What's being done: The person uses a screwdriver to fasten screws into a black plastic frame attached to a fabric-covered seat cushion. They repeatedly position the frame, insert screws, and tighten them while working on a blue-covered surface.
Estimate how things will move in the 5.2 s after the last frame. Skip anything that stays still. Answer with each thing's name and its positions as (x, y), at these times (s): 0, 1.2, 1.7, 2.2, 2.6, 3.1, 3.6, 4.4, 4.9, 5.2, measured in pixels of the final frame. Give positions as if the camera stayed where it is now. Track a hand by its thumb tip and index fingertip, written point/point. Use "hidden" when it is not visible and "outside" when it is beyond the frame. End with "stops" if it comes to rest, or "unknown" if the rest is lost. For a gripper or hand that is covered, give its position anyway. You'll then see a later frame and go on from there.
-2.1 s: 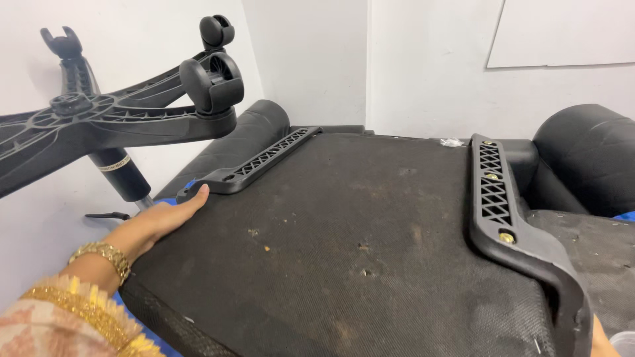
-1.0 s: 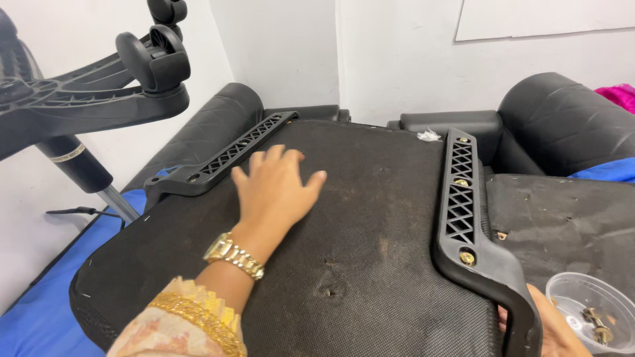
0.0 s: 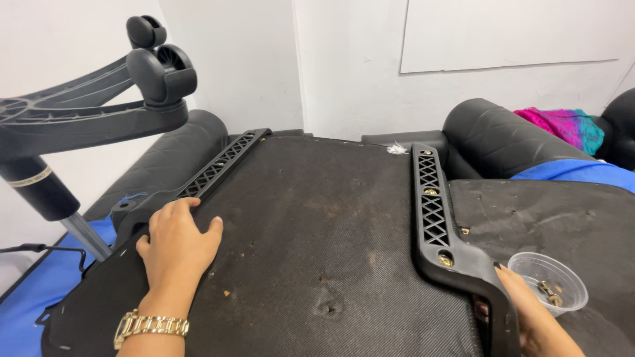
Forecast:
black seat cushion with attached plastic armrest frames: (303, 243) (288, 247) (284, 257) (276, 256) (293, 255) (295, 256) (280, 251) (284, 260) (296, 261) (283, 254)
black-handled screwdriver: hidden hidden hidden hidden hidden hidden hidden (477, 164) (463, 200) (467, 206)
left hand: (220, 220)/(195, 201) (153, 252)/(80, 264) (126, 259)/(57, 265) (92, 286)/outside (116, 254)/(52, 289) (127, 246)/(78, 266) (394, 227)/(372, 211) (484, 262)/(421, 198) (472, 277)/(477, 207) (474, 248)/(470, 198)
right hand: (483, 264)/(473, 271) (451, 231)/(435, 247) (479, 209)/(474, 224) (455, 211)/(424, 231) (442, 225)/(425, 228) (453, 256)/(445, 262) (458, 268)/(441, 280) (493, 157)/(477, 160) (490, 191)/(480, 198) (496, 211)/(479, 224)

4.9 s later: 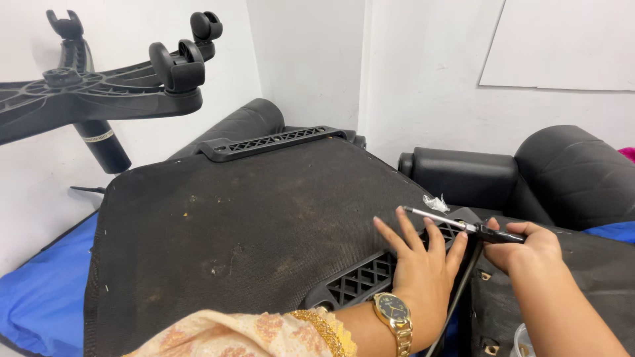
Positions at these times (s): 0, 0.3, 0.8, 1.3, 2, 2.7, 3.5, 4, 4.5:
black seat cushion with attached plastic armrest frames: (268, 233) (269, 228) (268, 225) (269, 220) (272, 233) (270, 240) stops
black-handled screwdriver: (478, 231) (474, 237) (464, 242) (447, 221) (449, 247) (498, 206) (431, 176) (441, 169) (430, 175)
left hand: (434, 303)/(460, 234) (448, 276)/(457, 223) (434, 274)/(444, 212) (432, 276)/(421, 235) (357, 257)/(374, 275) (353, 260)/(370, 276) (361, 257)/(379, 273) stops
right hand: (512, 229)/(500, 234) (506, 251)/(483, 260) (483, 258)/(460, 245) (463, 222)/(450, 225) (455, 248)/(419, 239) (548, 165)/(546, 178) (475, 98)/(456, 92) (515, 93)/(476, 81) (487, 95)/(457, 86)

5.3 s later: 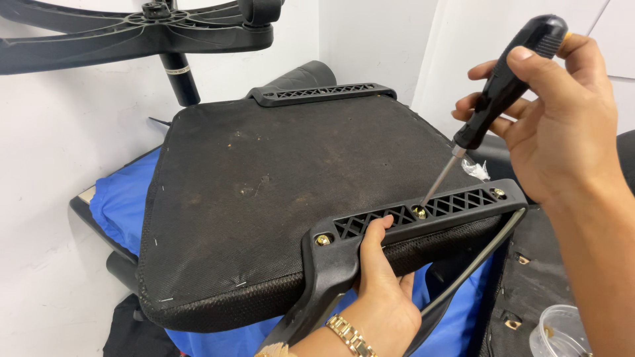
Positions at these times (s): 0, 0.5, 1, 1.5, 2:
black-handled screwdriver: (468, 137) (472, 136) (481, 138) (513, 162) (501, 147)
right hand: (522, 60)/(534, 47) (527, 54)/(546, 49) (539, 56)/(559, 57) (602, 104)/(587, 117) (587, 78)/(587, 84)

